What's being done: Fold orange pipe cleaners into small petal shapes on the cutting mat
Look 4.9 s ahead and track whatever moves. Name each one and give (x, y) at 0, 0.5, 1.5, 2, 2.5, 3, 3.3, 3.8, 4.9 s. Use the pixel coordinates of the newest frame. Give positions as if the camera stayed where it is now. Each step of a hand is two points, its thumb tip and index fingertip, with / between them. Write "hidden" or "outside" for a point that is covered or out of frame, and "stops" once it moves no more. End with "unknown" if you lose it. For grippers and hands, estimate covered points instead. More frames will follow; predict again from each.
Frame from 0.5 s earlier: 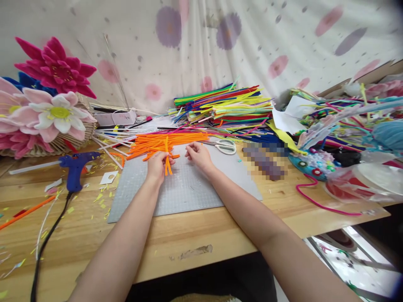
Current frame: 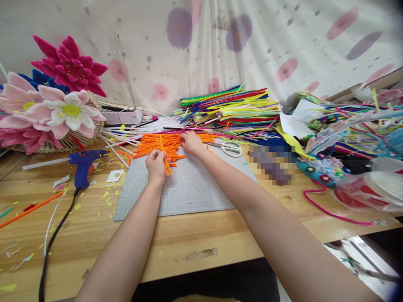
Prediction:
orange pipe cleaner petal frame: (165, 158) (158, 153) (169, 148) (193, 180) stops
long orange pipe cleaner: hidden (184, 139) (191, 141) (205, 158) (190, 149) (181, 159) (181, 158) (184, 157) (188, 156)
left hand: (164, 153)/(163, 157) (162, 150)/(160, 151) (173, 151)/(171, 153) (186, 158)/(189, 157) (183, 151)/(187, 152) (174, 147)/(176, 148) (174, 144)/(176, 149) (180, 147)/(180, 147) (183, 147)/(186, 148)
right hand: (182, 140)/(179, 140) (178, 142)/(175, 142) (206, 139)/(207, 140) (221, 146)/(221, 148) (200, 153)/(203, 156) (187, 167)/(191, 169) (186, 168)/(190, 169) (188, 166)/(192, 167) (189, 164)/(189, 169)

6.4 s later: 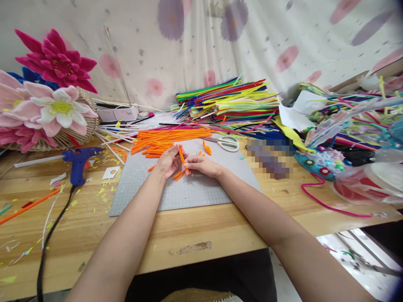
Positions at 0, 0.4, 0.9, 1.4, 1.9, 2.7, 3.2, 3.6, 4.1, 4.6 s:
orange pipe cleaner petal frame: (180, 174) (180, 174) (180, 174) (180, 174) (180, 174) (186, 158) (193, 162) (190, 163) (186, 161) (186, 163)
long orange pipe cleaner: (182, 156) (182, 157) (181, 156) (172, 153) (189, 162) (206, 148) (196, 159) (197, 162) (196, 159) (195, 154)
left hand: (180, 143)/(181, 148) (179, 143)/(179, 148) (177, 145)/(177, 147) (167, 139)/(167, 143) (190, 148)/(188, 150) (186, 149)/(184, 149) (195, 157)/(192, 152) (196, 153)/(193, 156) (192, 153)/(190, 152) (194, 156)/(193, 154)
right hand: (183, 166)/(184, 171) (183, 165)/(184, 171) (183, 164)/(184, 170) (184, 168)/(187, 172) (187, 158)/(186, 151) (207, 139)/(207, 136) (192, 151)/(192, 148) (192, 153)/(195, 153) (194, 150)/(194, 149) (199, 143)/(201, 143)

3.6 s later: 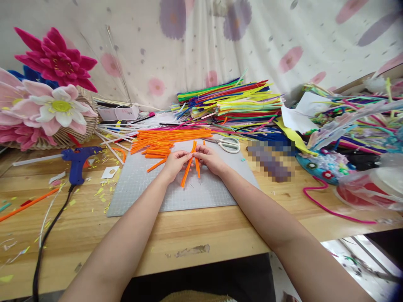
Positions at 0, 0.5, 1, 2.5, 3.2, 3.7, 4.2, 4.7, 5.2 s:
orange pipe cleaner petal frame: (189, 165) (185, 163) (185, 166) (198, 153) (193, 157) (200, 152) (194, 159) (195, 153) (203, 150)
long orange pipe cleaner: (197, 163) (195, 160) (195, 155) (203, 150) (195, 155) (201, 150) (194, 163) (195, 152) (202, 151)
left hand: (196, 154)/(193, 157) (192, 154)/(190, 153) (193, 157)/(193, 155) (193, 158)/(190, 161) (196, 151)/(201, 160) (201, 156)/(203, 167) (195, 152)/(198, 157) (195, 151)/(197, 159) (203, 154)/(201, 161)
right hand: (192, 154)/(195, 154) (194, 151)/(193, 150) (199, 144)/(202, 144) (212, 135)/(214, 139) (201, 140)/(205, 145) (205, 137)/(210, 143) (199, 141)/(204, 145) (196, 141)/(196, 146) (202, 139)/(203, 144)

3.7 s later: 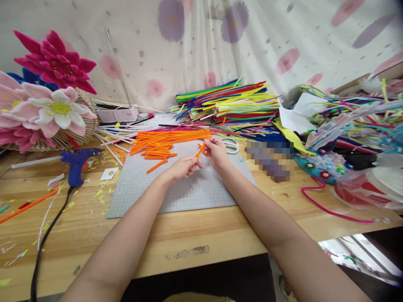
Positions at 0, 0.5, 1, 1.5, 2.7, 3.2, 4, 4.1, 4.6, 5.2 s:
orange pipe cleaner petal frame: (199, 153) (193, 160) (194, 154) (201, 151) (186, 149) (186, 143) (178, 157) (179, 158) (175, 157) (171, 155)
long orange pipe cleaner: (200, 151) (193, 164) (194, 153) (201, 151) (186, 149) (186, 143) (178, 160) (179, 161) (177, 161) (170, 160)
left hand: (200, 157)/(202, 168) (194, 153)/(197, 158) (194, 152)/(196, 160) (202, 155)/(200, 162) (187, 155)/(187, 161) (186, 154)/(184, 157) (181, 153)/(179, 152) (184, 155)/(182, 155) (178, 155)/(175, 149) (174, 154)/(175, 151)
right hand: (204, 138)/(209, 144) (198, 142)/(203, 146) (195, 142)/(195, 147) (201, 140)/(202, 145) (185, 140)/(184, 139) (183, 130)/(183, 130) (176, 146)/(176, 142) (177, 147)/(178, 143) (176, 145)/(179, 146) (172, 147)/(177, 149)

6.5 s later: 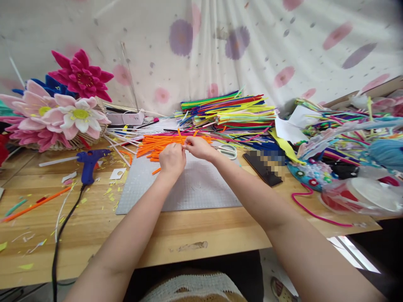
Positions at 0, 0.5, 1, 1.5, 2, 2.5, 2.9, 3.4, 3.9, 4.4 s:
orange pipe cleaner petal frame: (183, 145) (184, 148) (184, 148) (186, 146) (180, 149) (177, 148) (175, 148) (180, 153) (184, 150) (180, 149)
long orange pipe cleaner: (184, 146) (184, 156) (184, 156) (186, 147) (181, 156) (178, 155) (176, 154) (183, 158) (184, 152) (181, 151)
left hand: (184, 150)/(184, 154) (183, 149)/(183, 149) (185, 149)/(185, 149) (187, 151)/(186, 154) (186, 147)/(185, 150) (180, 145)/(177, 148) (178, 143)/(175, 149) (170, 144)/(174, 139) (184, 151)/(186, 154) (181, 149)/(181, 147)
right hand: (183, 146)/(186, 148) (186, 145)/(187, 141) (184, 146)/(186, 146) (188, 149)/(191, 149) (182, 143)/(184, 146) (178, 151)/(176, 155) (175, 154)/(172, 158) (179, 154)/(180, 159) (184, 148)/(185, 153) (180, 147)/(181, 153)

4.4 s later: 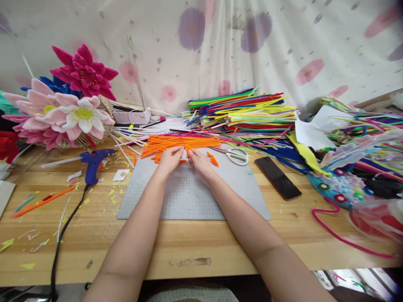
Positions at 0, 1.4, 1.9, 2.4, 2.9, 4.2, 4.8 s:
orange pipe cleaner petal frame: (186, 152) (179, 156) (177, 155) (184, 158) (188, 163) (190, 159) (189, 160)
long orange pipe cleaner: (187, 154) (179, 158) (176, 158) (183, 161) (188, 167) (192, 164) (189, 164)
left hand: (187, 152)/(188, 150) (182, 148)/(181, 153) (177, 144)/(177, 147) (189, 149)/(189, 154) (195, 159)/(191, 165) (190, 159)/(188, 162) (195, 157)/(192, 162)
right hand: (187, 150)/(187, 156) (181, 152)/(182, 160) (177, 155)/(181, 163) (190, 149)/(189, 154) (190, 154)/(195, 159) (190, 158)/(190, 160) (189, 153)/(189, 155)

